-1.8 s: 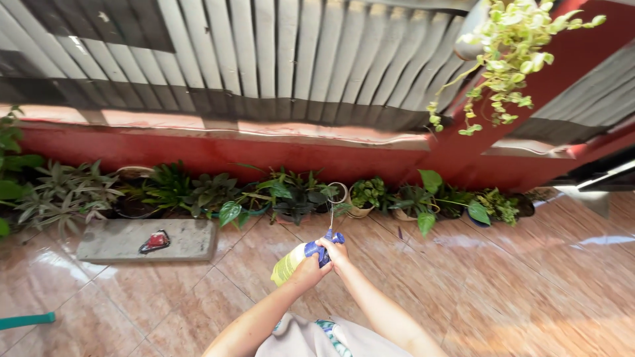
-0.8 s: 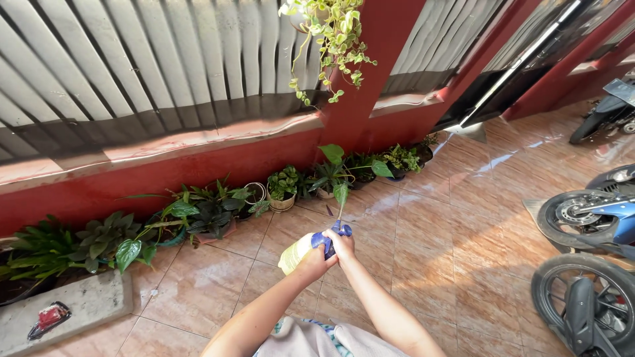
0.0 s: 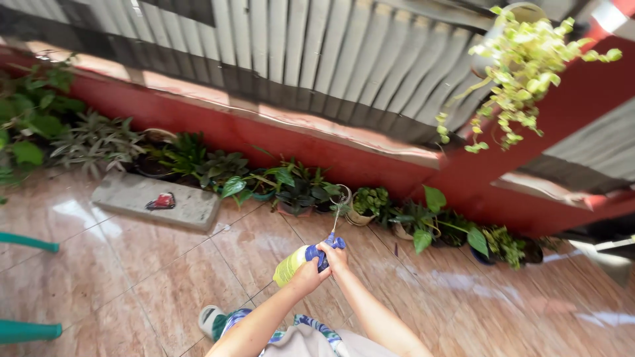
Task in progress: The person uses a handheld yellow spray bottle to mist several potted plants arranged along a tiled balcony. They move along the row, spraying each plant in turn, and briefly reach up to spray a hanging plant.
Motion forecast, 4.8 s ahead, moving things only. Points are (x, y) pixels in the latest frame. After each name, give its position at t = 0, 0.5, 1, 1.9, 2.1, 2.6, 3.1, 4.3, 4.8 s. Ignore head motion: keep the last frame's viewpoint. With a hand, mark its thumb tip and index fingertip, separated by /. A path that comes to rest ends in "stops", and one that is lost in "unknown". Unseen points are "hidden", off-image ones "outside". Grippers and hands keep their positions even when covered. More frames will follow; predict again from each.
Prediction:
yellow spray bottle with blue top: (303, 260) (219, 240) (128, 226) (79, 207) (65, 184) (57, 174) (21, 152) outside outside
left hand: (334, 268)/(320, 263) (251, 240)/(243, 242) (159, 224)/(153, 230) (114, 196)/(114, 202) (101, 175)/(99, 183) (86, 161)/(88, 171) (51, 136)/(51, 149) outside outside
right hand: (315, 246)/(321, 246) (230, 222)/(237, 222) (137, 209)/(157, 206) (81, 184)/(91, 184) (63, 164)/(77, 163) (49, 153)/(61, 153) (7, 131)/(38, 131) outside outside

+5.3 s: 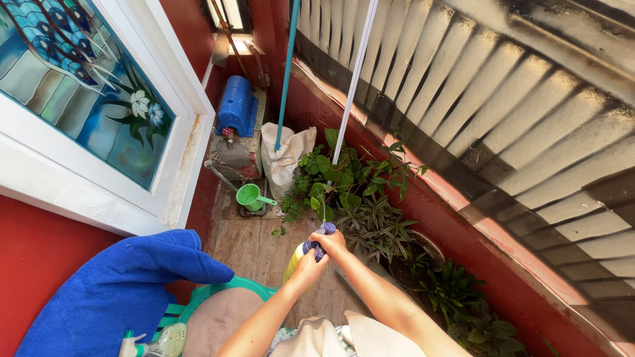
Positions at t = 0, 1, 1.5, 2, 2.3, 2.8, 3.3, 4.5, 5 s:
yellow spray bottle with blue top: (305, 254) (320, 272) (359, 303) outside outside outside (323, 304) (338, 310) (338, 296)
left hand: (331, 256)/(320, 259) (347, 278)/(335, 280) (386, 320)/(374, 320) outside outside outside (352, 321)/(341, 313) (364, 333)/(351, 328) (363, 314)/(352, 309)
right hand: (305, 238)/(319, 235) (325, 257)/(338, 256) (375, 292)/(383, 298) outside outside outside (333, 296)/(345, 292) (348, 302)/(360, 302) (349, 289)/(359, 288)

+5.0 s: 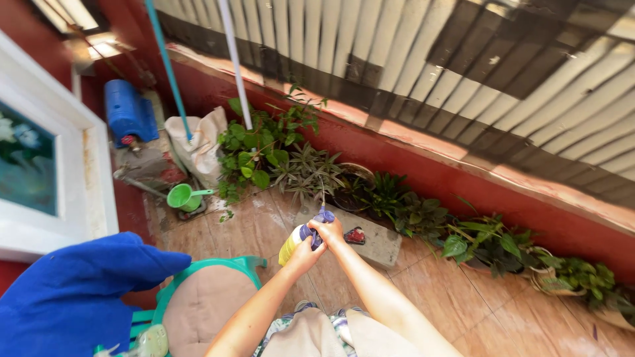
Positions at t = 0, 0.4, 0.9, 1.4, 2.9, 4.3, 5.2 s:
yellow spray bottle with blue top: (300, 238) (355, 247) (433, 270) (442, 265) (398, 254) (449, 271) (541, 308)
left hand: (327, 242)/(317, 245) (382, 261)/(369, 258) (460, 289)/(442, 287) (470, 284)/(452, 285) (432, 265)/(418, 271) (489, 302)/(467, 297) (582, 344)/(552, 329)
right hand: (305, 225)/(315, 223) (365, 234)/(374, 236) (452, 263)/(459, 267) (457, 256)/(461, 257) (408, 242)/(415, 239) (486, 272)/(496, 270) (576, 307)/(606, 317)

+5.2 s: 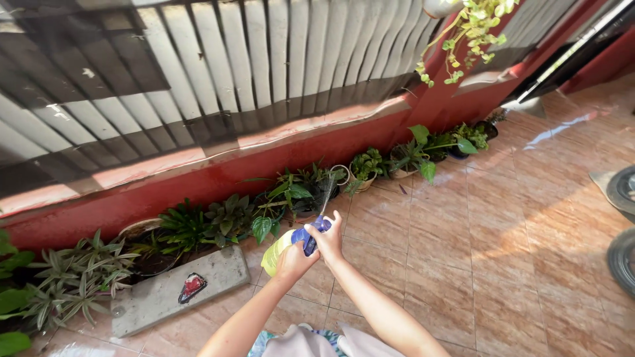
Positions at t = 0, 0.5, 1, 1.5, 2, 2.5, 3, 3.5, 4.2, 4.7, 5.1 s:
yellow spray bottle with blue top: (288, 246) (330, 215) (358, 183) (374, 161) (409, 151) (460, 144) (477, 141) (496, 122) (491, 125) (531, 121) (534, 124)
left hand: (319, 251)/(307, 253) (354, 228)/(345, 225) (377, 199)/(371, 196) (392, 176)/(387, 173) (428, 166)/(421, 163) (480, 158)/(472, 156) (497, 155)/(487, 153) (514, 135)/(504, 135) (504, 133)/(499, 134) (554, 128)/(541, 129) (555, 130)/(543, 131)
right hand: (303, 226)/(331, 211) (338, 207)/(344, 203) (368, 178)/(375, 178) (384, 155)/(390, 156) (417, 145)/(423, 146) (469, 137)/(474, 138) (486, 134)/(489, 135) (506, 114)/(508, 118) (502, 116)/(504, 118) (538, 113)/(538, 117) (543, 114)/(542, 118)

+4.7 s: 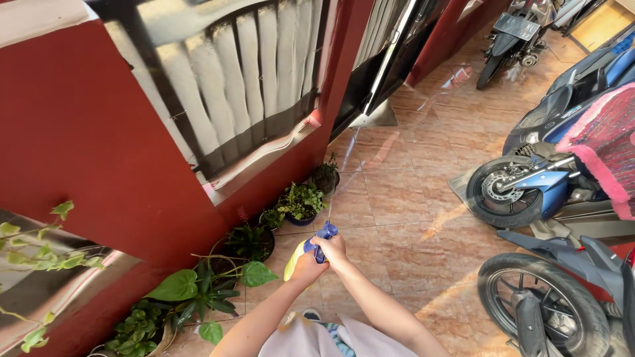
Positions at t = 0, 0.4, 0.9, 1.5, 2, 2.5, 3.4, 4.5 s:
yellow spray bottle with blue top: (304, 254) (311, 255) (315, 267) (317, 270) (314, 291) (305, 331) (320, 347) (356, 308)
left hand: (331, 265)/(321, 259) (339, 260)/(329, 255) (337, 272)/(333, 267) (339, 274)/(334, 269) (335, 291)/(328, 285) (334, 324)/(320, 318) (349, 344)/(337, 335) (376, 302)/(366, 298)
right hand: (309, 241)/(316, 237) (315, 239)/(322, 237) (324, 250)/(328, 249) (323, 253)/(327, 252) (318, 273)/(322, 273) (309, 312)/(313, 303) (329, 335)/(332, 326) (362, 294)/(364, 290)

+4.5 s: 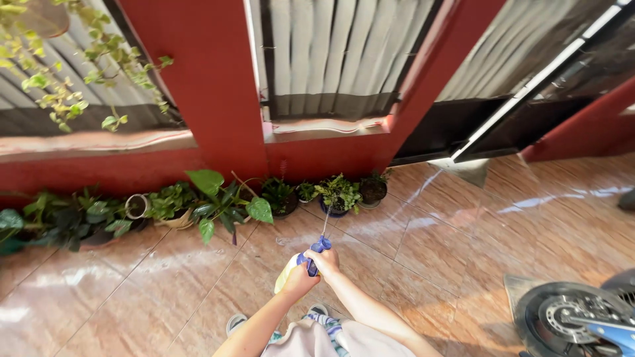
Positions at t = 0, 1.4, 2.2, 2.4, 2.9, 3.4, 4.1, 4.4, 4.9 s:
yellow spray bottle with blue top: (297, 266) (319, 273) (311, 269) (296, 274) (326, 253) (333, 245) (331, 255) (340, 248) (343, 242)
left hand: (318, 278)/(314, 270) (341, 285)/(334, 276) (331, 277)/(327, 270) (318, 282)/(313, 275) (346, 270)/(342, 261) (356, 262)/(349, 253) (354, 274)/(346, 264) (364, 269)/(357, 259) (368, 263)/(360, 252)
right hand: (306, 253)/(312, 255) (327, 259)/(334, 258) (320, 252)/(325, 254) (306, 258)/(311, 258) (338, 242)/(343, 243) (342, 234)/(349, 234) (341, 244)/(349, 244) (353, 239)/(360, 239) (356, 235)/(363, 234)

